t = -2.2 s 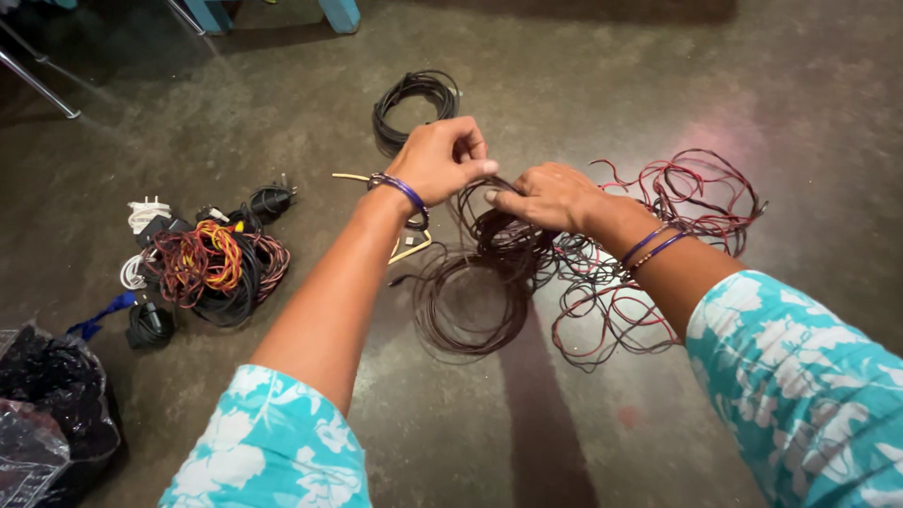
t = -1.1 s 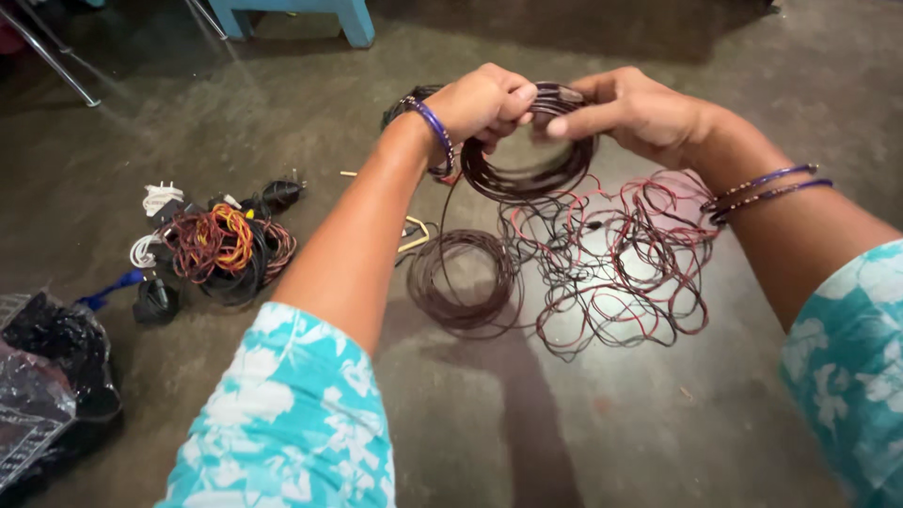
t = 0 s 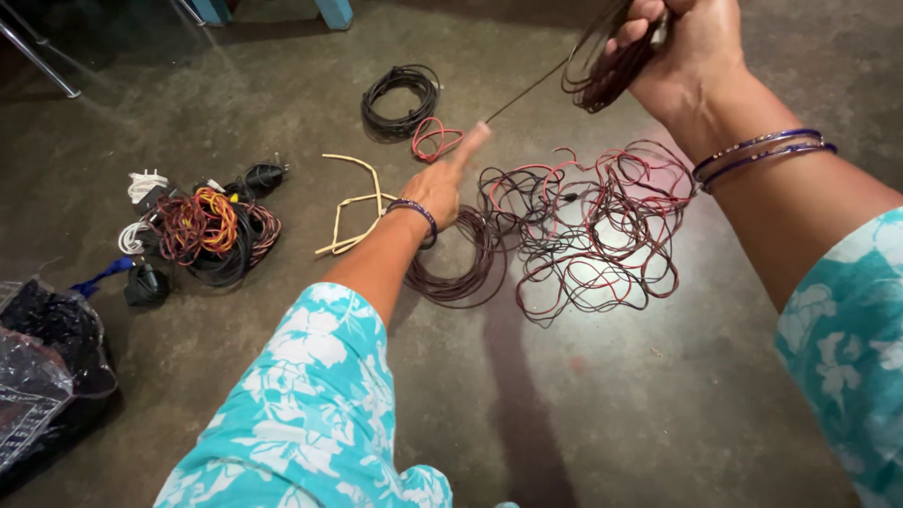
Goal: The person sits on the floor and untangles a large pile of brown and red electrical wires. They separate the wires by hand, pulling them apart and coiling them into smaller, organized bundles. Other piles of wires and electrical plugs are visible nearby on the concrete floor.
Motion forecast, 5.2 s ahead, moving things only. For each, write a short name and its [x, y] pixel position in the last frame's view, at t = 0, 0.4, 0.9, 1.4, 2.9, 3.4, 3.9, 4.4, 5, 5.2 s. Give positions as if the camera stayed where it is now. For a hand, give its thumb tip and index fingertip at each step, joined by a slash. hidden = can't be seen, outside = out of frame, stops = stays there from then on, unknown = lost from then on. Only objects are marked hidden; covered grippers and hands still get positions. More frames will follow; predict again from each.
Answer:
thick dark brown wire coil: [614, 54] [600, 89] [569, 110] [541, 96] [616, 110] [664, 169] [675, 178] [639, 159] [609, 110] [569, 3]
tangled red and black wires: [590, 229] [590, 229] [590, 229] [590, 229] [590, 229] [563, 198] [569, 191] [567, 200] [571, 194] [564, 198]
left hand: [445, 197]/[473, 142] [456, 240]/[455, 240] [504, 144]/[512, 157] [538, 55]/[536, 59] [527, 133]/[538, 120] [563, 113]/[566, 97] [586, 77]/[609, 63] [620, 158]/[635, 128] [582, 63]/[580, 65] outside
right hand: outside/[675, 0] [628, 22]/[620, 45] [584, 61]/[583, 90] [549, 63]/[527, 71] [635, 33]/[659, 82] [632, 109]/[660, 149] [629, 139]/[666, 159] [627, 87]/[646, 147] [664, 153]/[676, 179] [663, 228]/[684, 212]

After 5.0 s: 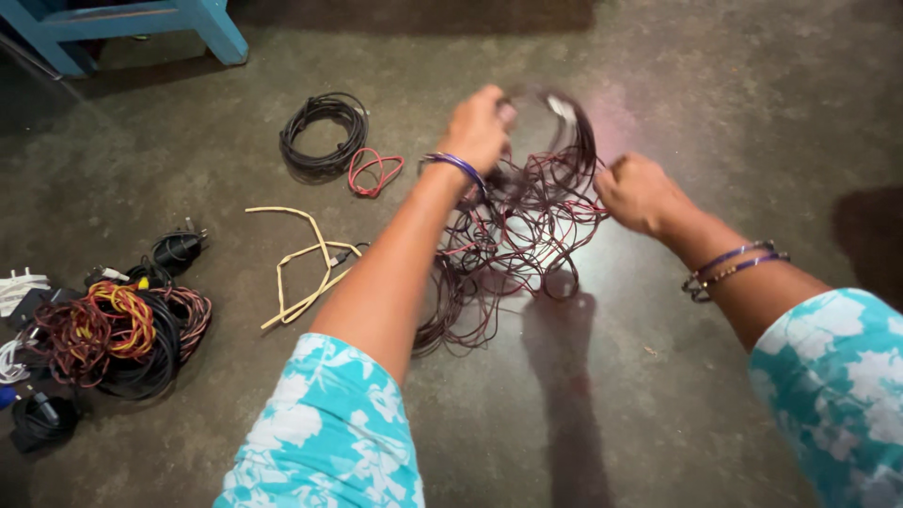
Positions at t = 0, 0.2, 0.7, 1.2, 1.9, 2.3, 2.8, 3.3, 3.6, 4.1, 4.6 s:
thick dark brown wire coil: [543, 145] [483, 50] [506, 123] [510, 130] [567, 60] [539, 137] [467, 187] [496, 151] [503, 151] [557, 125] [566, 115]
thin brown wire coil: [419, 302] [419, 302] [419, 302] [419, 302] [419, 302] [419, 302] [419, 302] [419, 302] [407, 321] [398, 275] [348, 60]
left hand: [507, 104]/[505, 106] [443, 25]/[449, 42] [515, 89]/[518, 84] [482, 38]/[492, 66] [440, 195]/[443, 205] [452, 26]/[457, 51] [465, 80]/[465, 85] [447, 203]/[448, 199] [396, 309]/[376, 270] [408, 209]/[389, 207] outside/[322, 1]
right hand: [603, 177]/[618, 197] [617, 245]/[630, 224] [530, 147]/[517, 98] [511, 28]/[553, 80] outside/[629, 15] [527, 78]/[544, 107] [450, 140]/[453, 159] [510, 96]/[508, 120] [521, 87]/[522, 116] [551, 73]/[557, 93] [596, 26]/[583, 79]

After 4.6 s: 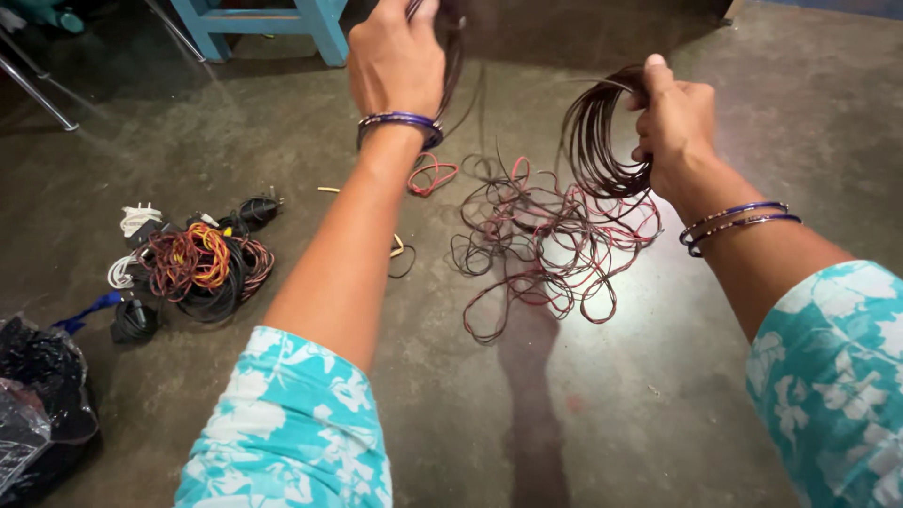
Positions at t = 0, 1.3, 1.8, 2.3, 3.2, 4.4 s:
thick dark brown wire coil: [615, 134] [608, 128] [630, 163] [613, 160] [661, 103] [570, 146]
thin brown wire coil: [420, 49] [427, 300] stops
left hand: outside/[414, 2] [568, 226]/[595, 199] [489, 90]/[502, 92] [534, 141]/[532, 143] [600, 193]/[584, 176] [574, 131]/[572, 138]
right hand: [657, 55]/[638, 103] [664, 57]/[656, 113] [650, 86]/[666, 145] [624, 98]/[634, 133] [775, 33]/[729, 92] [599, 118]/[585, 130]

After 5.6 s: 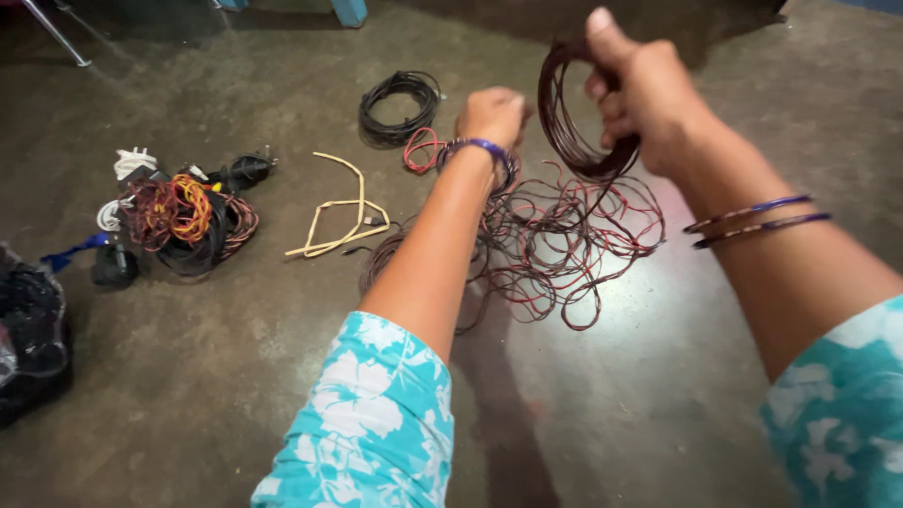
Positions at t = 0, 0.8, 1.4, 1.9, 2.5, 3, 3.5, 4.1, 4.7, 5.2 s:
thick dark brown wire coil: [590, 110] [594, 102] [579, 106] [593, 101] [574, 172] [573, 198] [559, 198] [562, 185] [570, 171] [558, 110]
tangled red and black wires: [562, 247] [562, 247] [511, 215] [524, 228] [517, 231] [514, 218] [526, 230] [533, 243] [520, 240] [531, 241]
left hand: [515, 104]/[520, 109] [396, 169]/[392, 173] [480, 191]/[461, 173] [469, 233]/[476, 220] [488, 251]/[464, 207] [458, 187]/[469, 181] [472, 170]/[468, 208] [456, 226]/[469, 218] [467, 191]/[479, 192] [495, 221]/[489, 201]
right hand: [599, 14]/[591, 77] [652, 12]/[618, 47] [608, 25]/[601, 91] [624, 30]/[615, 83] [593, 110]/[587, 169] [581, 138]/[581, 190] [568, 136]/[565, 189] [587, 133]/[572, 184] [600, 118]/[583, 167] [608, 53]/[582, 107]

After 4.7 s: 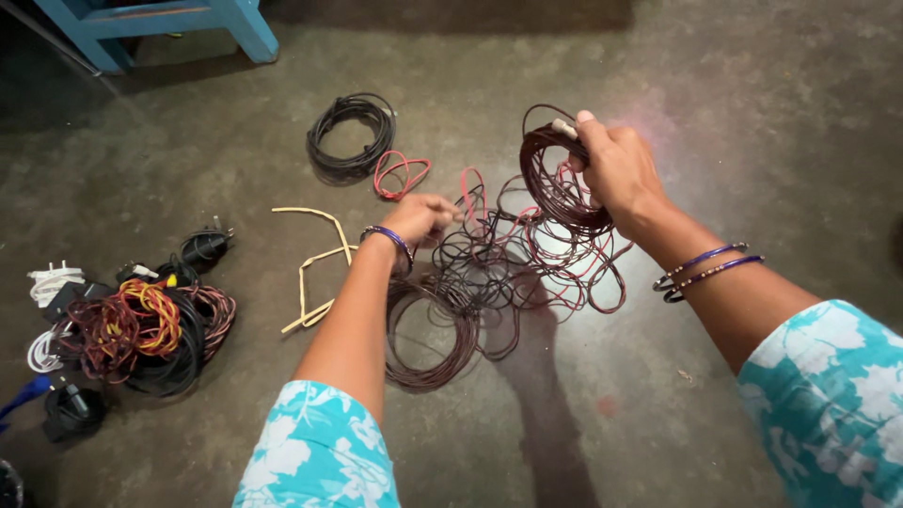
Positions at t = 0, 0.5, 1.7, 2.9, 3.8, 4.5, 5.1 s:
thick dark brown wire coil: [567, 178] [543, 121] [560, 228] [468, 137] [494, 181] [520, 190] [517, 192]
tangled red and black wires: [528, 257] [536, 253] [564, 243] [547, 237] [548, 289] stops
left hand: [451, 218]/[463, 215] [492, 243]/[476, 221] [522, 214]/[535, 175] [439, 120]/[435, 116] [476, 112]/[463, 92] [464, 260]/[463, 266] [475, 172]/[487, 180]
right hand: [586, 115]/[579, 169] [585, 48]/[568, 110] [543, 180]/[557, 213] [606, 214]/[618, 207] [504, 121]/[524, 155] [509, 115]/[523, 162] [499, 134]/[507, 170]

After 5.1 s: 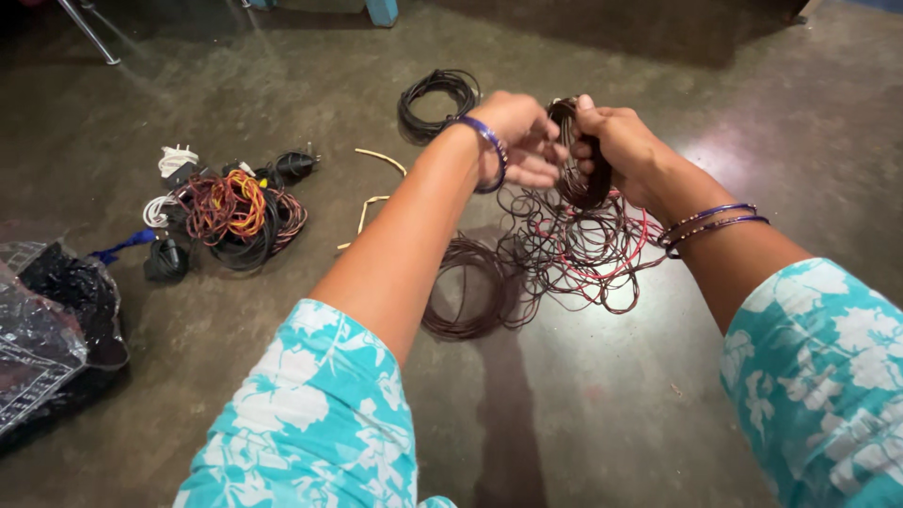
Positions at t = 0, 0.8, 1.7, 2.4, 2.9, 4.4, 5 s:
thick dark brown wire coil: [578, 152] [582, 154] [588, 147] [548, 149] [539, 150] [527, 160] [528, 97]
thin brown wire coil: [461, 288] [461, 288] [461, 288] [458, 301] [421, 280] [447, 286] [447, 286]
tangled red and black wires: [576, 251] [576, 251] [581, 201] [556, 224] stops
left hand: [547, 126]/[555, 137] [500, 186]/[493, 181] [500, 199]/[493, 162] [450, 265]/[473, 254] [411, 249]/[425, 228] [464, 155]/[476, 141] [501, 247]/[514, 229]
right hand: [579, 96]/[576, 130] [582, 97]/[591, 131] [605, 83]/[619, 124] [560, 84]/[573, 126] [545, 84]/[559, 125] [537, 86]/[541, 126] [576, 14]/[563, 64]

